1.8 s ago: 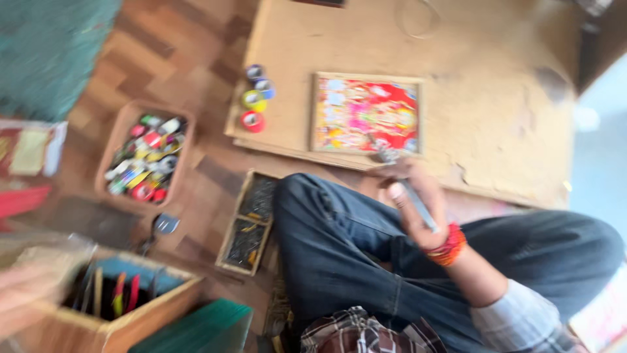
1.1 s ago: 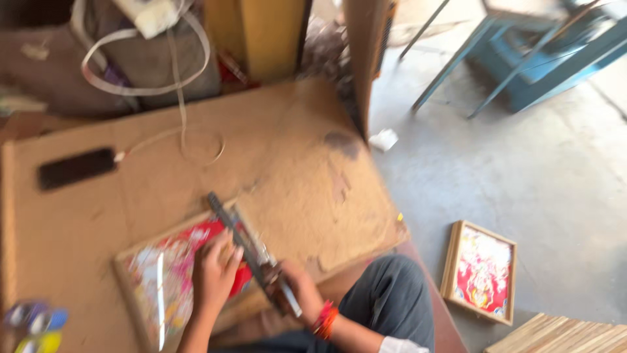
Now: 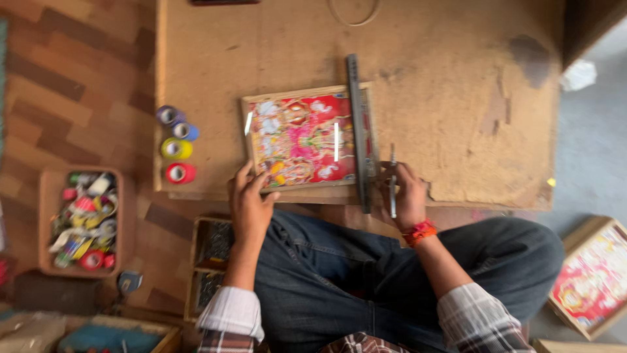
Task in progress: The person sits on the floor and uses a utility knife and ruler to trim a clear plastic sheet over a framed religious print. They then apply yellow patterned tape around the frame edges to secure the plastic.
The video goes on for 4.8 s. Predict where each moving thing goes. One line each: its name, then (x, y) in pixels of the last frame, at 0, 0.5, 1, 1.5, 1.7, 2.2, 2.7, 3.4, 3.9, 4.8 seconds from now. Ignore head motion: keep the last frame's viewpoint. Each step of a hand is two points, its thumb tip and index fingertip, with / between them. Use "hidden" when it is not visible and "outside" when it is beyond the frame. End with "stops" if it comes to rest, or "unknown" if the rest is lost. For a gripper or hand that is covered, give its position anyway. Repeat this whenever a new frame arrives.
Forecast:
long dark ruler: (359, 133) (359, 133) (356, 129) (368, 121) (369, 123) (370, 126) (370, 120) stops
slim silver utility knife: (393, 182) (392, 181) (388, 179) (414, 185) (413, 195) (399, 203) (386, 107) (381, 73) (387, 84) (380, 80)
left hand: (278, 196)/(267, 172) (275, 191)/(263, 172) (369, 181)/(374, 121) (389, 182)/(387, 102) (393, 184)/(388, 101) (398, 184)/(388, 103) (398, 177)/(390, 94) (402, 173)/(395, 88) (401, 171)/(392, 85) (398, 172)/(388, 89)
right hand: (382, 183)/(386, 178) (378, 181)/(383, 175) (381, 177)/(381, 170) (413, 170)/(403, 158) (409, 182)/(404, 176) (394, 198)/(397, 192) (377, 97)/(382, 91) (375, 72)/(383, 72) (381, 76)/(385, 75) (373, 78)/(378, 76)

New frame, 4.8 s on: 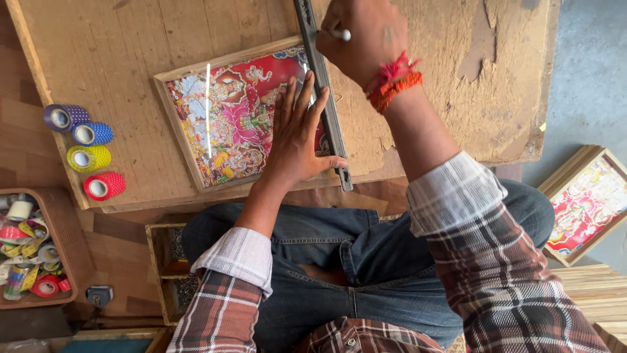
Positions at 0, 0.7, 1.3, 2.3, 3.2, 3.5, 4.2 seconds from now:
clear plastic sheet: (244, 116) (244, 116) (244, 116) (249, 128) (105, 270) (59, 266) (68, 282)
long dark ruler: (324, 93) (336, 97) (363, 97) stops
slim silver utility knife: (335, 33) (397, 162) (394, 135) stops
left hand: (365, 166)/(339, 59) (368, 174)/(348, 89) (260, 191)/(196, 146) (256, 196)/(200, 146) outside outside outside
right hand: (322, 36)/(328, 32) (384, 167)/(383, 151) (352, 140)/(339, 126) (339, 141)/(341, 113) outside/(48, 318) outside outside

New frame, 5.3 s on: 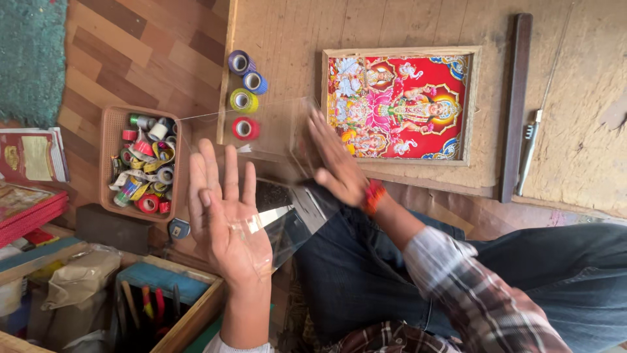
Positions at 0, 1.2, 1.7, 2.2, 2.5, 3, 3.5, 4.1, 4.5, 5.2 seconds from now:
wooden framed religious print: (400, 106) (400, 106) (400, 106) (400, 106) (400, 106) (410, 100) (409, 98) (418, 95) (422, 90) (414, 94)
clear plastic sheet: (257, 181) (339, 159) (365, 116) (391, 115) (392, 112) (408, 102) (408, 99) (416, 96) (421, 91) (414, 94)
slim silver utility knife: (529, 152) (529, 152) (529, 152) (529, 152) (529, 152) (529, 152) (529, 152) (529, 152) (529, 152) (523, 128)
left hand: (205, 194)/(195, 154) (319, 155)/(314, 122) (331, 149)/(307, 121) (334, 156)/(337, 133) (330, 161)/(327, 144) (331, 138)/(331, 128) (333, 136)/(326, 127) (351, 127)/(344, 105) (349, 110)/(347, 85) (256, 128)/(241, 125)
right hand: (316, 173)/(313, 120) (385, 228)/(380, 158) (503, 139)/(526, 92) (461, 152)/(468, 122) (453, 164)/(473, 122) (453, 178)/(461, 158) (450, 176)/(454, 162) (447, 178)/(452, 162) (445, 175)/(448, 162) (485, 159)/(494, 127)

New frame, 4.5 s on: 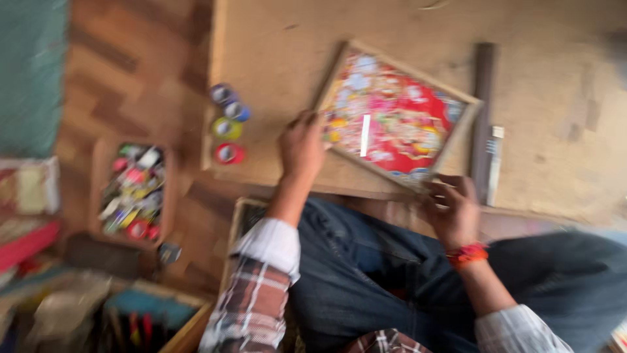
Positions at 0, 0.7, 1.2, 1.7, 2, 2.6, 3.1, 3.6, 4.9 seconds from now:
long dark ruler: (482, 123) (480, 121) (512, 120) (514, 125) stops
slim silver utility knife: (495, 165) (492, 147) (518, 136) (516, 163) stops
yellow patterned tape roll: (226, 128) (226, 128) (226, 128) (311, 172) (416, 222) (545, 306) (590, 310) (475, 271) (445, 246)
left hand: (328, 137)/(324, 115) (239, 157)/(224, 155) (232, 154)/(209, 142) (312, 199)/(306, 187) (408, 248)/(410, 224) (523, 231)/(521, 223) outside (501, 304)/(519, 269) (450, 272)/(450, 257)
right hand: (422, 195)/(423, 181) (458, 177)/(463, 148) (478, 165)/(492, 140) (423, 238)/(427, 193) (426, 263)/(431, 238) outside/(599, 320) outside (544, 318)/(526, 301) (471, 295)/(484, 277)

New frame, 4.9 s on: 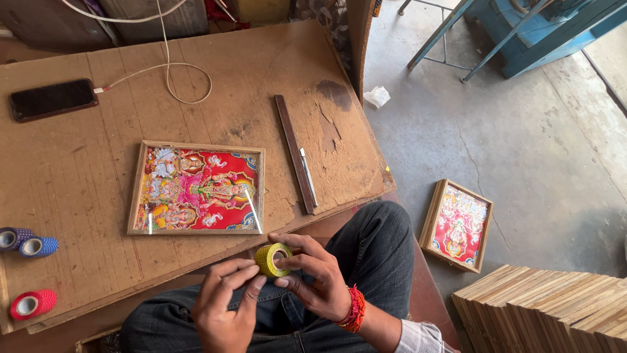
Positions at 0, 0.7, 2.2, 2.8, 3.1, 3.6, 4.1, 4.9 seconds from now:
yellow patterned tape roll: (273, 260) (265, 275) (260, 282) (263, 272) (262, 273) (260, 278) (274, 284) (276, 287)
left hand: (263, 276)/(253, 265) (250, 290)/(244, 286) (242, 289)/(233, 285) (243, 299)/(229, 275) (251, 288)/(240, 276) (195, 315)/(208, 318) (249, 308)/(233, 303) (263, 304)/(253, 307)
right hand: (275, 284)/(274, 265) (267, 301)/(268, 282) (261, 306)/(260, 289) (271, 289)/(272, 275) (268, 291)/(270, 272) (271, 292)/(266, 276) (288, 305)/(282, 285) (281, 316)/(284, 293)

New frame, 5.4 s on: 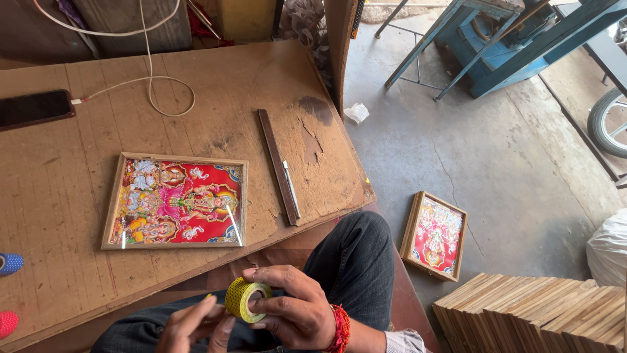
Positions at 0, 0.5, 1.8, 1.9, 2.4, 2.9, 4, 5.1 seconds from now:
yellow patterned tape roll: (248, 299) (245, 305) (238, 299) (241, 293) (250, 283) (257, 282) (248, 291) (242, 292)
left hand: (227, 316)/(209, 297) (222, 315)/(218, 307) (222, 326)/(189, 328) (226, 323)/(193, 324) (178, 315)/(165, 321) (205, 326)/(186, 298) (319, 279)/(319, 293) (237, 305)/(231, 280)
right hand: (252, 328)/(252, 306) (253, 331)/(249, 313) (244, 322)/(249, 295) (244, 316)/(251, 289) (256, 297)/(261, 281) (263, 296)/(272, 280) (260, 298)/(259, 285) (245, 317)/(251, 292)

